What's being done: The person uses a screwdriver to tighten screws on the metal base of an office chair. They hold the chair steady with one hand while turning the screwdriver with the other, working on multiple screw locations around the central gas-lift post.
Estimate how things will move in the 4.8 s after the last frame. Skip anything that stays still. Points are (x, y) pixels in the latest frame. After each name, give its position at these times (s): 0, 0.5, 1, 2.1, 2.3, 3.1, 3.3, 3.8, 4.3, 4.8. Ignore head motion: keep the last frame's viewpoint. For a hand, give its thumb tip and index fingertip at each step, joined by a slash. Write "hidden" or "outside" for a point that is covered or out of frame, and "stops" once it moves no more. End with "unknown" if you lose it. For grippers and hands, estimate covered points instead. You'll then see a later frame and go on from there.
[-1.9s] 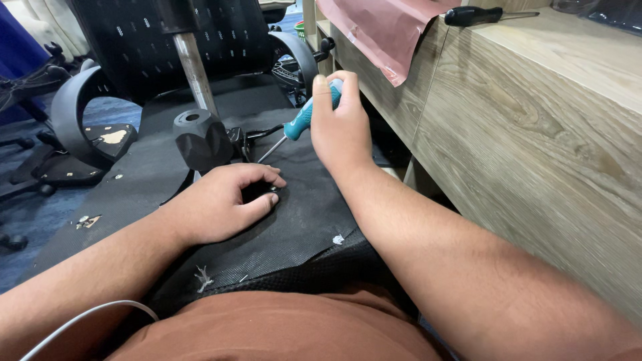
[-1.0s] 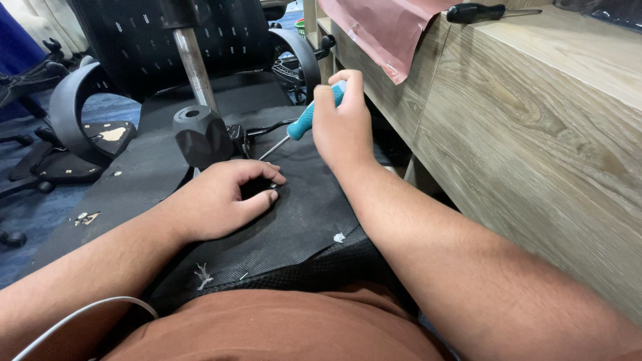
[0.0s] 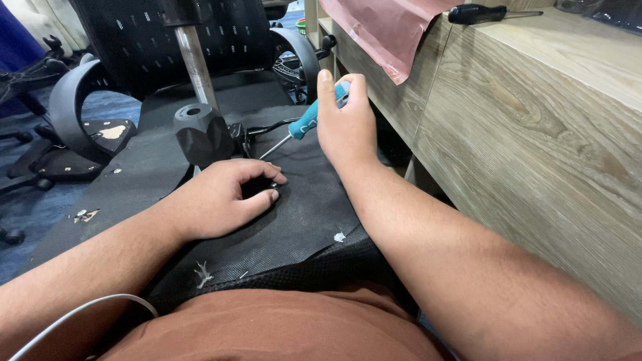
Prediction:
right hand: (324, 83)/(337, 95) (325, 77)/(341, 93) (327, 81)/(337, 93) (334, 84)/(335, 76) (327, 82)/(336, 93) (322, 86)/(335, 93) (328, 87)/(338, 80) (334, 85)/(337, 76) (322, 83)/(330, 83) (331, 82)/(336, 98)

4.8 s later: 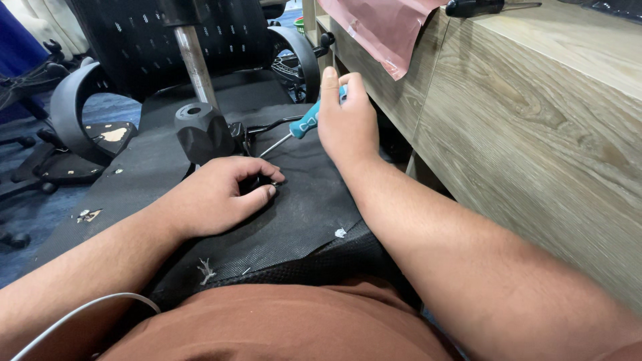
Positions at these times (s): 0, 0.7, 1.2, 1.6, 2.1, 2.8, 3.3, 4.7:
right hand: (328, 79)/(334, 95) (325, 90)/(325, 78) (322, 88)/(328, 79) (319, 81)/(332, 89) (317, 81)/(329, 90) (324, 80)/(328, 68) (317, 88)/(324, 69) (320, 85)/(322, 71)

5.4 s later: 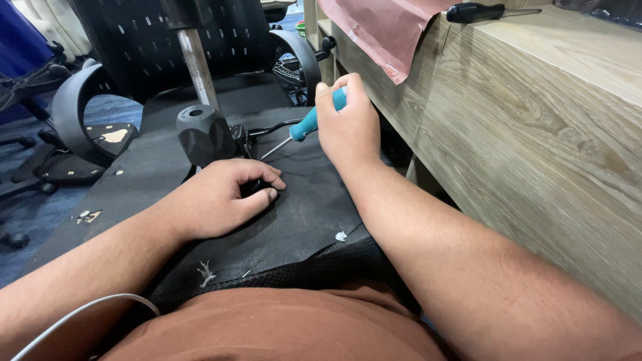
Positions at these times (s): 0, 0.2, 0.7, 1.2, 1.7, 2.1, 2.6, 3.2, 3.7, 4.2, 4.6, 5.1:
right hand: (322, 89)/(334, 96) (329, 89)/(328, 79) (324, 83)/(326, 77) (327, 89)/(334, 82) (322, 86)/(330, 91) (319, 84)/(325, 82) (326, 98)/(331, 90) (322, 84)/(332, 93) (318, 84)/(327, 89) (322, 88)/(329, 82) (326, 86)/(333, 82) (317, 92)/(327, 73)

